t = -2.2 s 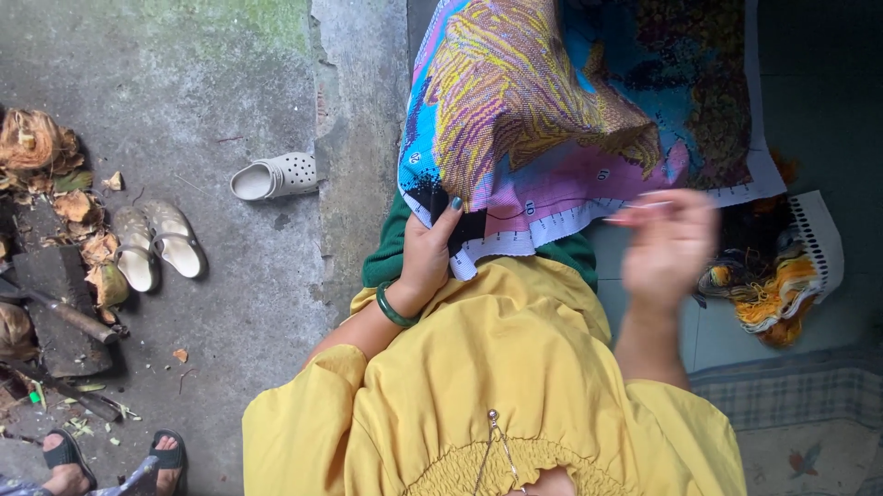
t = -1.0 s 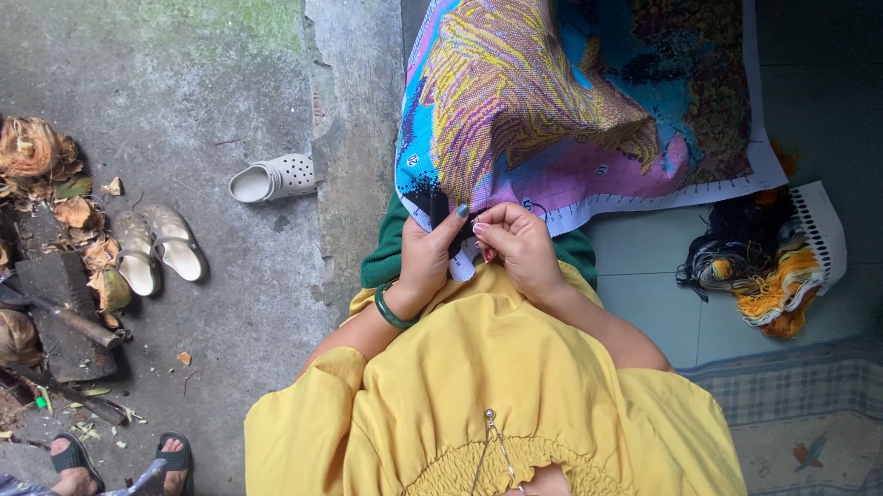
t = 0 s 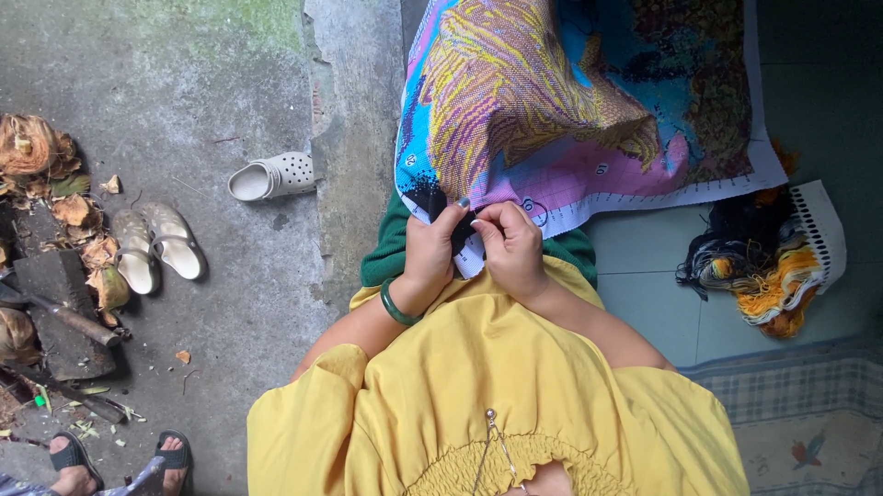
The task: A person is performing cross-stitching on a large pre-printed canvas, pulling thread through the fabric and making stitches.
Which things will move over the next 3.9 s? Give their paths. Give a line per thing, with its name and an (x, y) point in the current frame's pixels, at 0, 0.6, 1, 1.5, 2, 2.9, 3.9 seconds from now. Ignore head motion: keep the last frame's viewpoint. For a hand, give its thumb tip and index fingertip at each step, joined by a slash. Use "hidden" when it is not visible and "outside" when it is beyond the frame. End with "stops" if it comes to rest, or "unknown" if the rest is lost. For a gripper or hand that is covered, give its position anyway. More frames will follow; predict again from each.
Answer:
needle with black thread: (469, 222) (475, 221) (850, 258) (802, 215) (467, 237) (472, 228) (475, 224)
right hand: (477, 217)/(479, 220) (480, 217)/(484, 216) (844, 228)/(831, 255) (818, 215)/(819, 214) (474, 237)/(470, 226) (478, 227)/(476, 222) (481, 218)/(484, 222)

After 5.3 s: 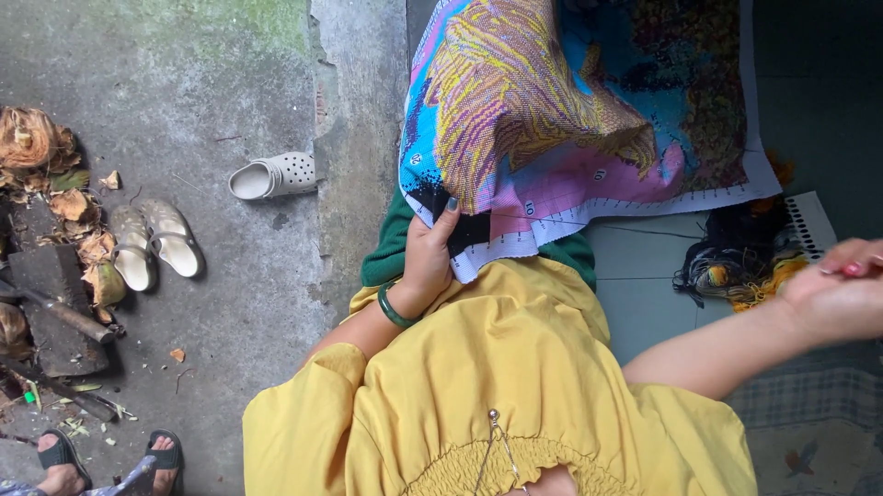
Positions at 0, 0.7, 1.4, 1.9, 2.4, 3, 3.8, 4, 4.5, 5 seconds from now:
needle with black thread: (836, 267) (470, 233) (474, 232) (472, 227) (476, 227) (494, 228) (818, 253) (620, 211) (482, 231) (483, 230)
left hand: (454, 201)/(457, 179) (465, 202)/(457, 193) (471, 209)/(463, 198) (470, 205)/(462, 196) (475, 205)/(467, 195) (479, 214)/(480, 199) (459, 210)/(456, 186) (462, 209)/(459, 189) (464, 212)/(457, 202) (466, 212)/(458, 203)
right hand: outside/(864, 275) (476, 236)/(472, 227) (478, 233)/(476, 227) (477, 225)/(478, 226) (481, 224)/(484, 228) (504, 222)/(508, 223) (869, 242)/(846, 252) (668, 199)/(668, 199) (487, 233)/(485, 224) (489, 231)/(485, 223)

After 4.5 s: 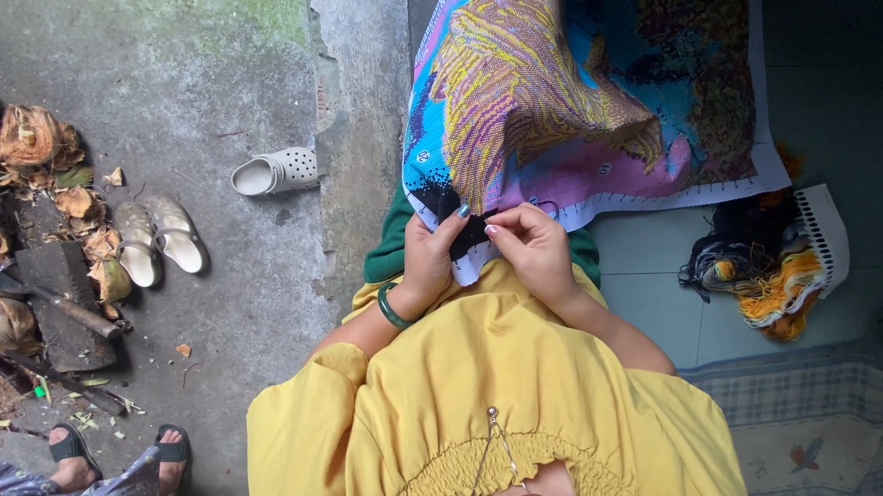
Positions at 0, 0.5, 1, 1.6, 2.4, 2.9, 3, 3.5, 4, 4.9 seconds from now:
left hand: (466, 208)/(459, 198) (468, 207)/(459, 198) (470, 209)/(464, 198) (471, 210)/(465, 197) (474, 211)/(470, 200) (442, 193)/(457, 185) (450, 195)/(459, 186) (476, 213)/(468, 195) stops
right hand: (489, 228)/(487, 220) (491, 227)/(487, 218) (491, 226)/(486, 217) (488, 229)/(486, 223) (490, 227)/(489, 223) (485, 224)/(485, 222) (484, 223)/(485, 222) (497, 216)/(499, 215) stops

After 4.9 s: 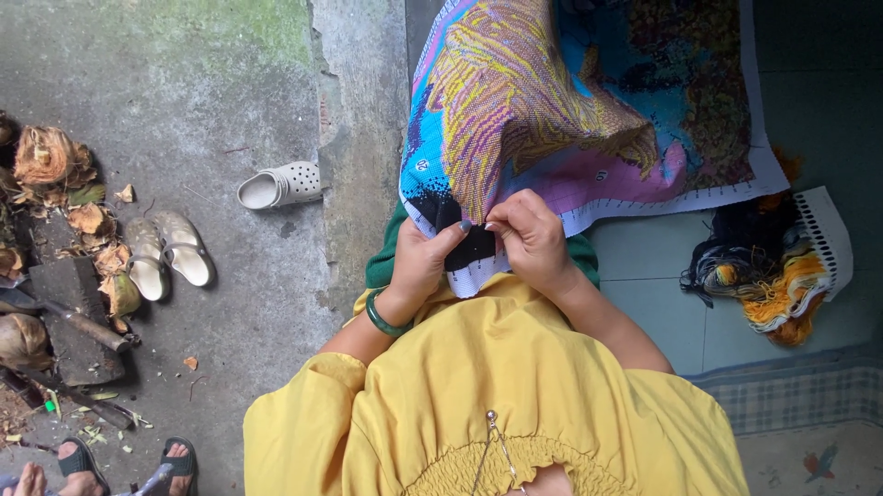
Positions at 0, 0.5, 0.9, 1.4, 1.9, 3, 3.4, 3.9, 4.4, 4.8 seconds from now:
needle with black thread: (483, 226) (483, 226) (486, 226) (487, 229) (612, 306) (507, 272) (483, 264) (464, 240) stops
left hand: (468, 222)/(458, 205) (472, 221)/(460, 202) (473, 222)/(463, 202) (480, 224)/(468, 205) (463, 215)/(456, 201) (451, 211)/(444, 196) (457, 217)/(447, 206) (457, 217)/(448, 208) (460, 220)/(449, 211) (464, 222)/(453, 212)
right hand: (487, 218)/(487, 221) (488, 218)/(488, 222) (488, 218)/(490, 220) (494, 231)/(492, 213) (628, 318)/(624, 317) unknown

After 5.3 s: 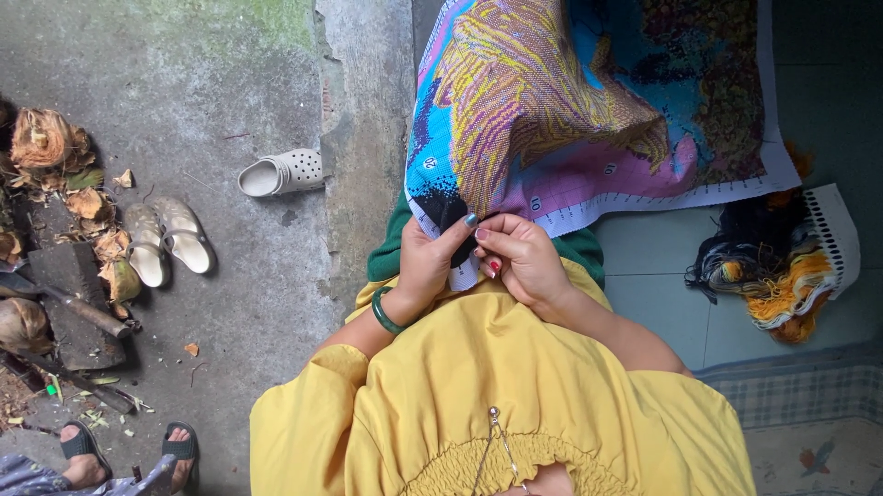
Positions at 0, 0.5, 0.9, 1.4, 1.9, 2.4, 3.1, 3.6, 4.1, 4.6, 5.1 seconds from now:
colorful cross-stitch canvas: (589, 117) (587, 115) (588, 114) (591, 115) (586, 114) (586, 114) (571, 116) (577, 115) stops
needle with black thread: (476, 230) (479, 227) (483, 225) (498, 220) (656, 235) (673, 244) (742, 220) (771, 222) (497, 235) (491, 259) (665, 271)
left hand: (475, 216)/(464, 204) (474, 213)/(464, 202) (478, 214)/(469, 202) (479, 209)/(472, 196) (472, 214)/(474, 189) (472, 217)/(478, 204) (446, 205)/(444, 183) (480, 231)/(473, 193) (476, 226)/(467, 202) (475, 228)/(466, 202) (471, 228)/(462, 190)
right hand: (477, 234)/(476, 230) (482, 226)/(482, 230) (485, 225)/(485, 231) (499, 219)/(504, 194) (687, 236)/(702, 228) (690, 243)/(682, 242) (744, 226)/(754, 205) (763, 222)/(776, 226) (519, 230)/(508, 229) (514, 256)/(501, 265) (694, 272)/(689, 273)

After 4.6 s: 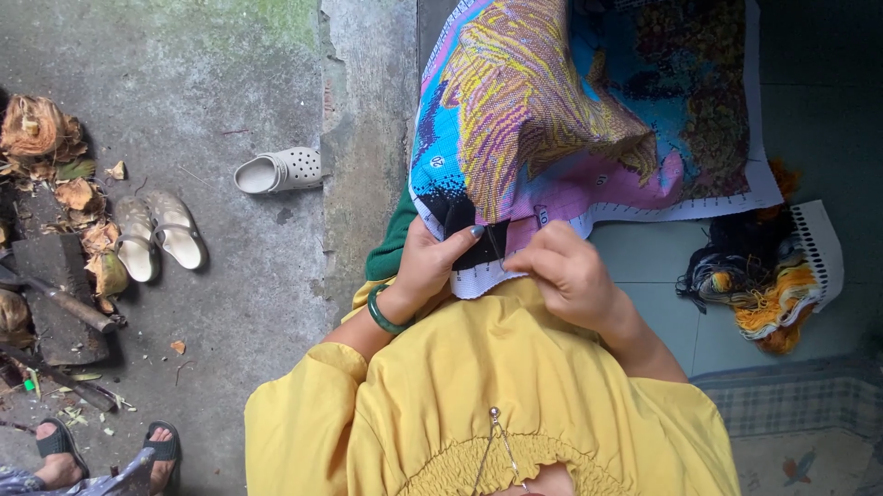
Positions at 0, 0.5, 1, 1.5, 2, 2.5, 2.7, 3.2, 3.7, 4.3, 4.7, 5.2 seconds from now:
needle with black thread: (498, 258) (671, 273) (859, 278) (866, 262) (843, 228) (550, 192) (607, 137) (573, 138) (538, 162) (562, 157) (816, 223) (601, 184)
left hand: (482, 227)/(474, 201) (478, 227)/(470, 190) (471, 223)/(464, 189) (474, 225)/(467, 192) (454, 215)/(449, 186) (455, 207)/(452, 191) (434, 199)/(410, 180) (463, 187)/(455, 172) (536, 174)/(528, 171) (480, 182)/(483, 178) (425, 200)/(419, 204) (414, 176)/(416, 158)
right hand: (520, 255)/(507, 264) (699, 275)/(694, 275) outside/(881, 327) outside/(871, 287) (871, 221)/(836, 229) (570, 189)/(559, 189) (618, 134)/(611, 136) (586, 135)/(584, 136) (563, 155)/(548, 163) (580, 147)/(570, 157) (759, 219)/(776, 220) (620, 180)/(608, 182)

